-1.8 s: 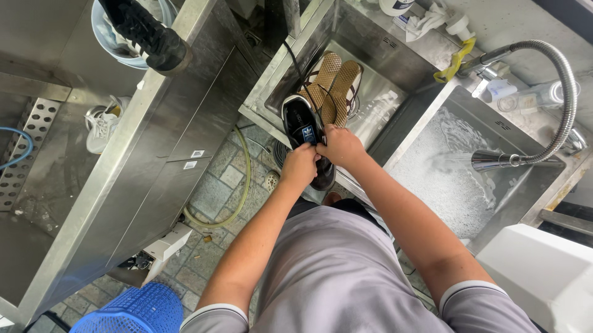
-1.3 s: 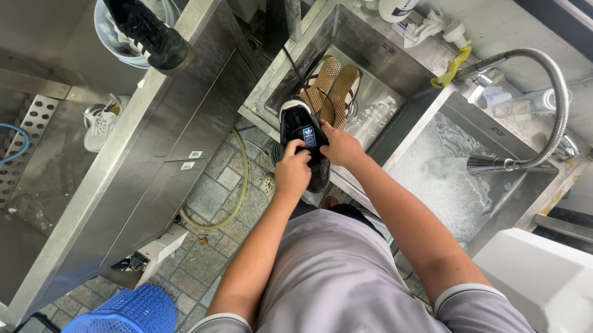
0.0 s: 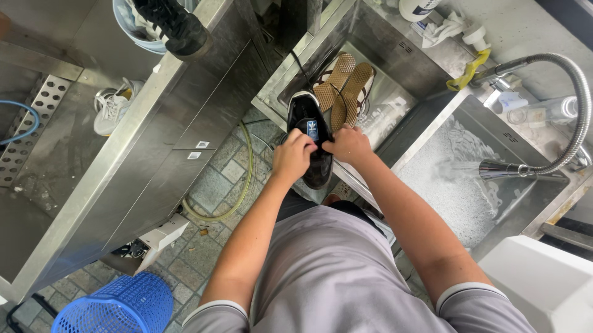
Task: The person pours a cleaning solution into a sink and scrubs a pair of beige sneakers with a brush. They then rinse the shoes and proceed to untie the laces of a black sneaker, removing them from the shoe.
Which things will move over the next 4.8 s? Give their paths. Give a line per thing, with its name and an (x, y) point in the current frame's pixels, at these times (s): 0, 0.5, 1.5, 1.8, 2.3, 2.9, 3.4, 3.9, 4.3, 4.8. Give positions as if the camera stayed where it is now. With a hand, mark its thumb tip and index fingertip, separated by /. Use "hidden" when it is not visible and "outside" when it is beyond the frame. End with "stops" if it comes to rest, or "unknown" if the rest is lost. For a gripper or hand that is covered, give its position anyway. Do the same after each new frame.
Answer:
black shoelace: (315, 144) (299, 134) (276, 141) (313, 154) (300, 156) (290, 156) (312, 149) (313, 155) (316, 153) (323, 152)
left hand: (315, 145)/(310, 145) (307, 144)/(298, 128) (258, 133)/(256, 128) (321, 160)/(316, 150) (293, 142)/(290, 142) (274, 145)/(269, 140) (320, 151)/(320, 150) (316, 149)/(315, 148) (325, 147)/(319, 146) (325, 145)/(320, 143)
right hand: (325, 147)/(335, 141) (326, 146)/(335, 143) (327, 147)/(333, 141) (324, 144)/(331, 137) (325, 142)/(332, 137) (320, 147)/(334, 138) (319, 161)/(333, 143) (330, 154)/(336, 136) (327, 146)/(339, 134) (336, 141)/(335, 140)

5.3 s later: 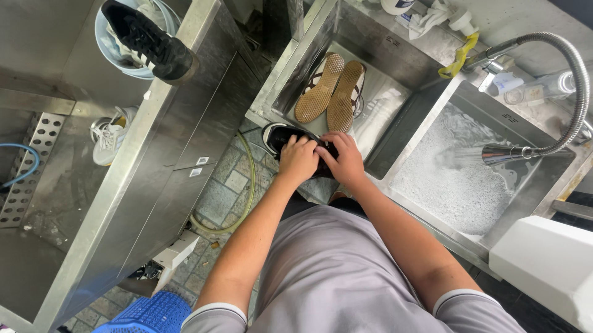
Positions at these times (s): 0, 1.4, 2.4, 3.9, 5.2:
black sneaker with white stripes: (304, 150) (304, 151) (311, 138) (311, 136) (305, 136)
black shoelace: (317, 157) (289, 162) (322, 151) (276, 148) (311, 160)
left hand: (317, 151)/(313, 149) (265, 152)/(271, 155) (324, 149)/(319, 148) (254, 143)/(243, 147) (323, 174)/(317, 153)
right hand: (318, 149)/(324, 139) (324, 142)/(326, 137) (337, 157)/(331, 152) (322, 166)/(321, 155) (323, 170)/(321, 162)

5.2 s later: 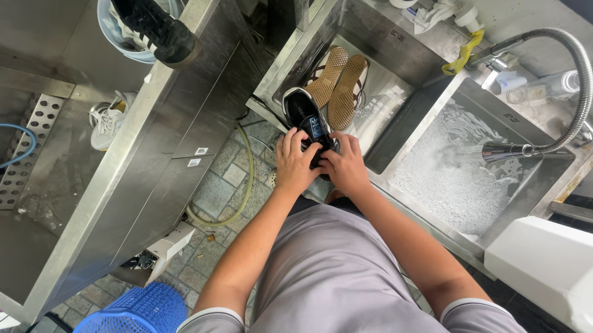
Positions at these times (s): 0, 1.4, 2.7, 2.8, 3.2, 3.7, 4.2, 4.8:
black shoelace: (313, 154) (272, 106) (322, 152) (335, 158) (344, 156) (361, 163) (365, 157) (368, 157)
chrome faucet handle: (493, 74) (509, 60) stops
right hand: (325, 164)/(323, 156) (496, 70)/(521, 54) (331, 164)/(328, 163) (348, 172)/(342, 167) (338, 164)/(351, 148) (409, 170)/(398, 171) (342, 166)/(346, 149) (395, 169)/(390, 162)

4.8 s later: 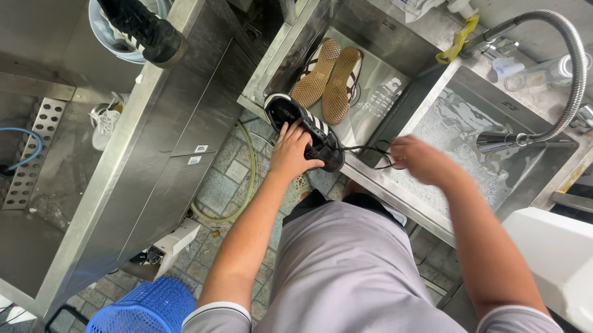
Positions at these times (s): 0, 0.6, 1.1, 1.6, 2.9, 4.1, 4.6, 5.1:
black sneaker with white stripes: (306, 132) (316, 138) (353, 121) (363, 116) (362, 129) (362, 139) (359, 148) (369, 146)
black shoelace: (366, 153) (333, 140) (362, 145) (377, 146) (359, 130) (358, 132) (337, 110) (349, 106)
left hand: (323, 164)/(308, 145) (333, 154)/(324, 145) (343, 152)/(339, 137) (355, 156)/(351, 150) (362, 138)/(363, 139) (355, 142)/(355, 134) (318, 103)/(314, 96) (332, 109)/(326, 108)
right hand: (394, 163)/(389, 157) (344, 159)/(363, 140) (400, 133)/(425, 96) (422, 138)/(452, 92) (374, 155)/(414, 99) (380, 131)/(397, 86) (390, 129)/(395, 92) (405, 128)/(411, 93)

